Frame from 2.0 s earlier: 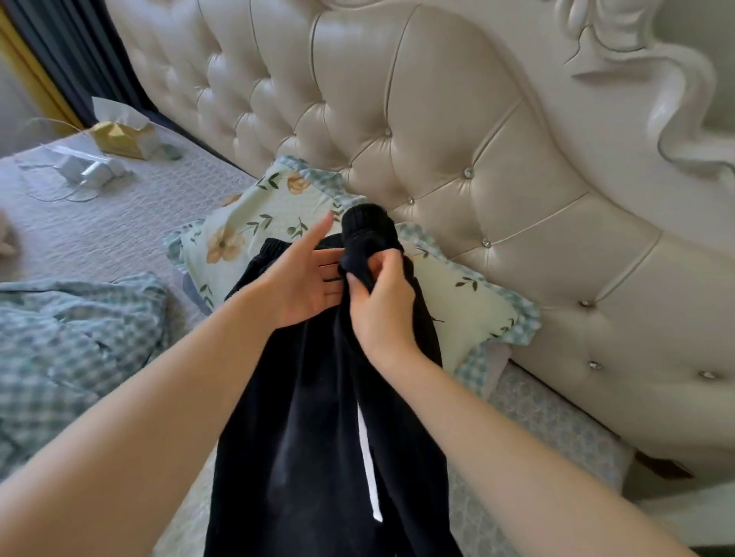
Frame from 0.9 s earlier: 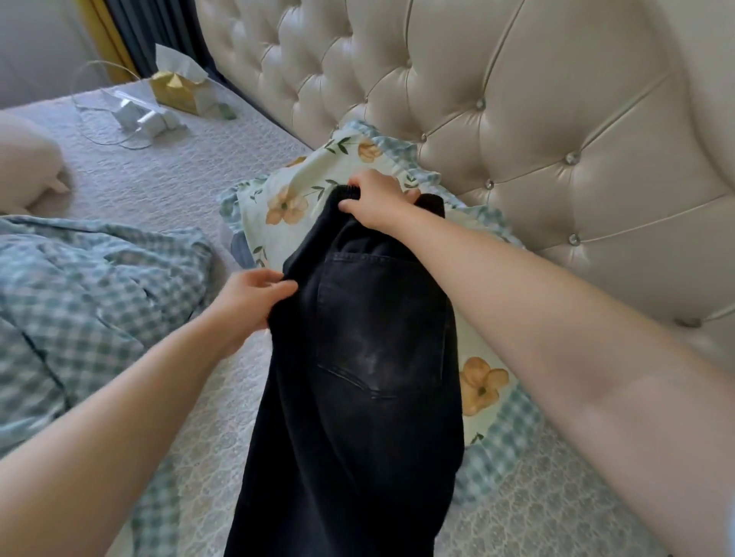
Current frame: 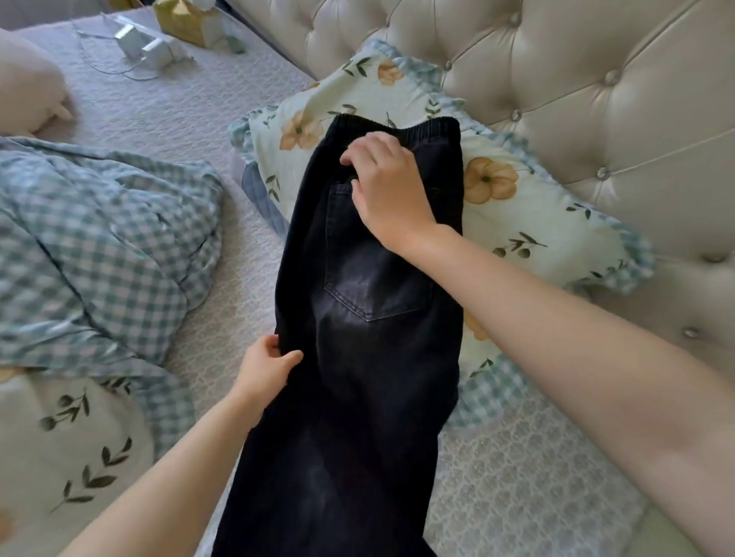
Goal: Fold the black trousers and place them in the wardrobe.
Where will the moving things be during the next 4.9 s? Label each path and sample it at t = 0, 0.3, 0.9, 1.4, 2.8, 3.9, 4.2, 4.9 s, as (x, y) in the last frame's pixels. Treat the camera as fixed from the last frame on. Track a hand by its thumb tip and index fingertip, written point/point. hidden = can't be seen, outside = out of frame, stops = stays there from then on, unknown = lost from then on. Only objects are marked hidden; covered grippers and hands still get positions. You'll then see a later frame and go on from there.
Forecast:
black denim trousers: (350, 396) (352, 415) (345, 464) (337, 543) (315, 547) outside outside outside
left hand: (297, 353)/(291, 347) (344, 458)/(333, 466) (329, 541)/(323, 534) outside outside outside outside outside
right hand: (361, 175)/(345, 153) (416, 340)/(407, 318) outside outside outside outside outside outside

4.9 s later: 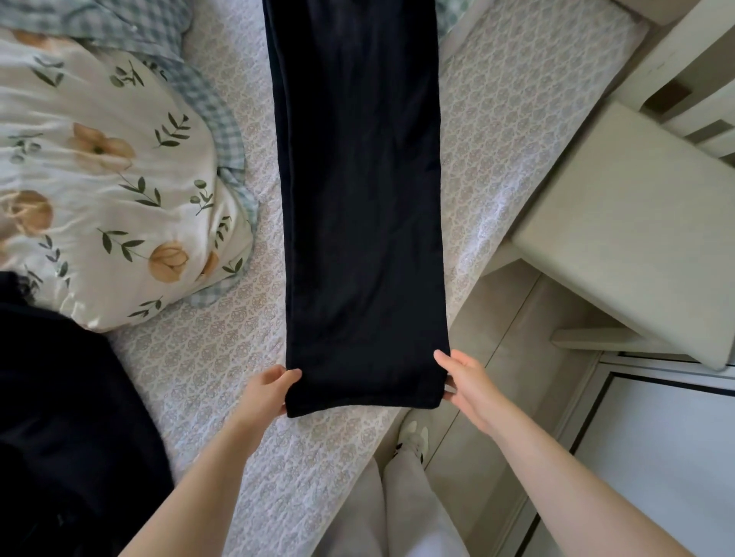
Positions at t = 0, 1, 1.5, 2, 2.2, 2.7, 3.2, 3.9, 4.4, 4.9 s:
black denim trousers: (362, 138) (351, 143) (343, 77) (348, 73) (348, 78) (346, 106) (344, 176) (348, 318) (332, 251) (337, 236)
left hand: (298, 372)/(301, 383) (296, 366)/(282, 370) (242, 167)/(257, 176) (298, 250)/(294, 251) (294, 255)/(286, 267) (296, 274)/(285, 289) (292, 326)/(286, 334) (276, 535)/(253, 544) (225, 321)/(230, 307) (270, 250)/(260, 247)
right hand: (434, 353)/(422, 352) (432, 357)/(431, 359) (457, 169)/(454, 160) (417, 231)/(417, 230) (426, 251)/(422, 251) (427, 266)/(434, 268) (431, 318)/(425, 316) (484, 487)/(473, 457) (445, 275)/(445, 280) (412, 193)/(405, 206)

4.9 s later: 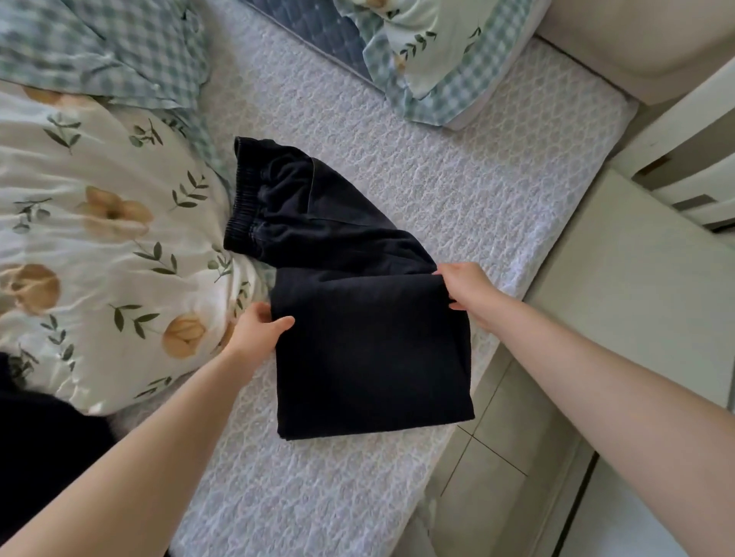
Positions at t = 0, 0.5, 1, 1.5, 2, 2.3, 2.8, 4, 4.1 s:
black denim trousers: (362, 304) (352, 301) (374, 271) (379, 262) (375, 252) (373, 261) (347, 249) (397, 291) (400, 288)
left hand: (291, 318)/(278, 312) (262, 233)/(253, 243) (321, 115)/(313, 117) (385, 183)/(372, 153) (322, 116)/(327, 113) (317, 134)/(306, 127) (416, 242)/(424, 232) (417, 274)/(405, 258) (421, 270)/(409, 247)
right hand: (440, 266)/(431, 276) (344, 262)/(359, 228) (417, 186)/(417, 183) (435, 169)/(434, 188) (429, 160)/(427, 175) (438, 170)/(435, 183) (469, 252)/(484, 286) (432, 256)/(446, 245) (438, 254)/(453, 241)

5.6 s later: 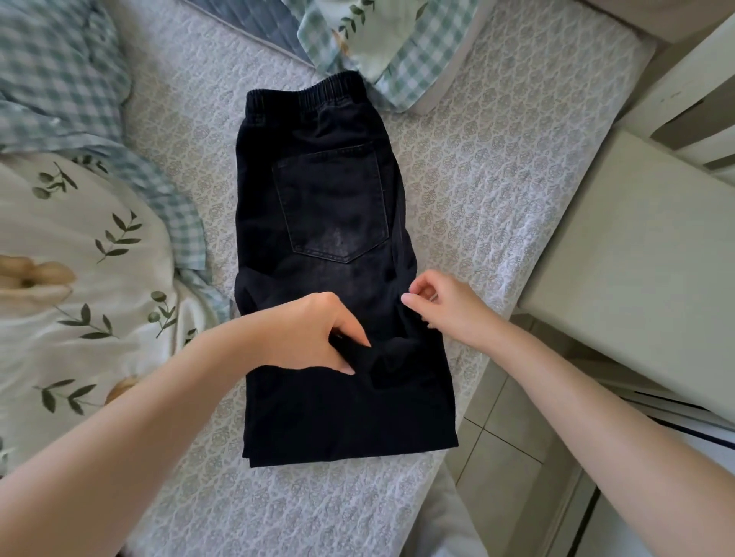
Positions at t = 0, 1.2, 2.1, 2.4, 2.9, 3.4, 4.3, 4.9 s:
black denim trousers: (339, 287) (335, 285) (336, 282) (332, 281) (351, 362) (334, 281) (336, 298) (353, 381)
left hand: (353, 370)/(375, 361) (277, 263)/(261, 267) (246, 316)/(306, 311) (249, 325)/(308, 310) (265, 417)/(318, 389) (282, 352)/(278, 343) (274, 308)/(262, 316) (268, 372)/(253, 369)
right hand: (403, 293)/(409, 293) (407, 286)/(418, 290) (421, 299)/(367, 303) (414, 317)/(368, 294) (433, 375)/(392, 357) (416, 278)/(414, 288) (394, 275)/(423, 273) (447, 343)/(453, 345)

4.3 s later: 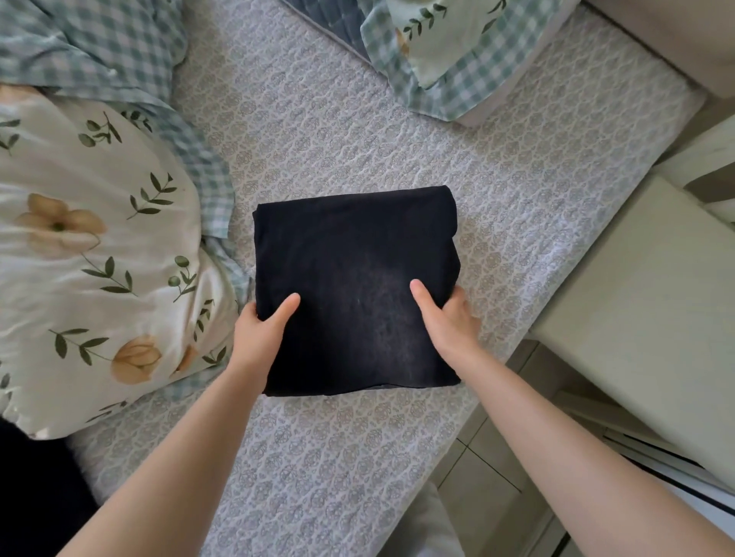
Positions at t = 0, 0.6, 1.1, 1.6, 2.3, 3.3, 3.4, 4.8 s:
black denim trousers: (356, 293) (365, 392) outside hidden hidden hidden hidden hidden
left hand: (295, 292)/(279, 298) (284, 354)/(268, 349) outside unknown
right hand: (418, 279)/(444, 282) (465, 355)/(469, 358) outside unknown

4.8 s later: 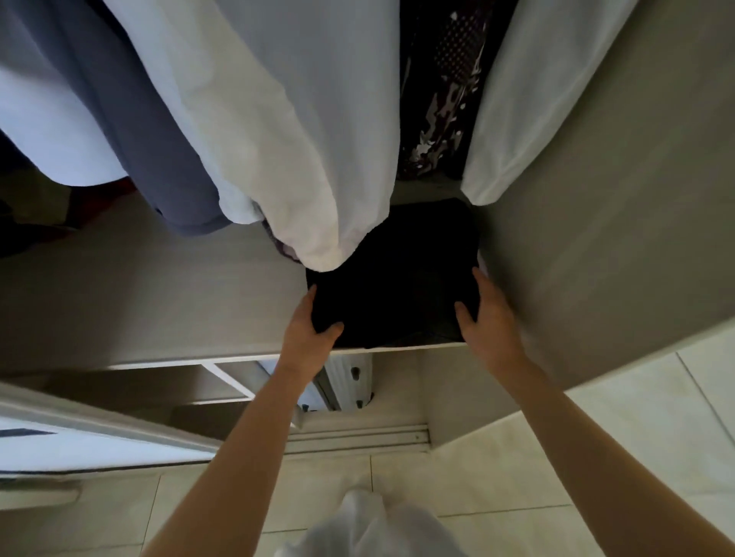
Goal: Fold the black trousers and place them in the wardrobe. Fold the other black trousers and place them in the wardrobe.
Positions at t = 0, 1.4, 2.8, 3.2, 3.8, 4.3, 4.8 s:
black denim trousers: (396, 279) (432, 285) hidden hidden hidden hidden hidden
left hand: (337, 323)/(318, 283) (348, 429)/(334, 403) outside outside outside outside outside
right hand: (459, 307)/(474, 272) (422, 392)/(409, 361) outside outside outside outside outside

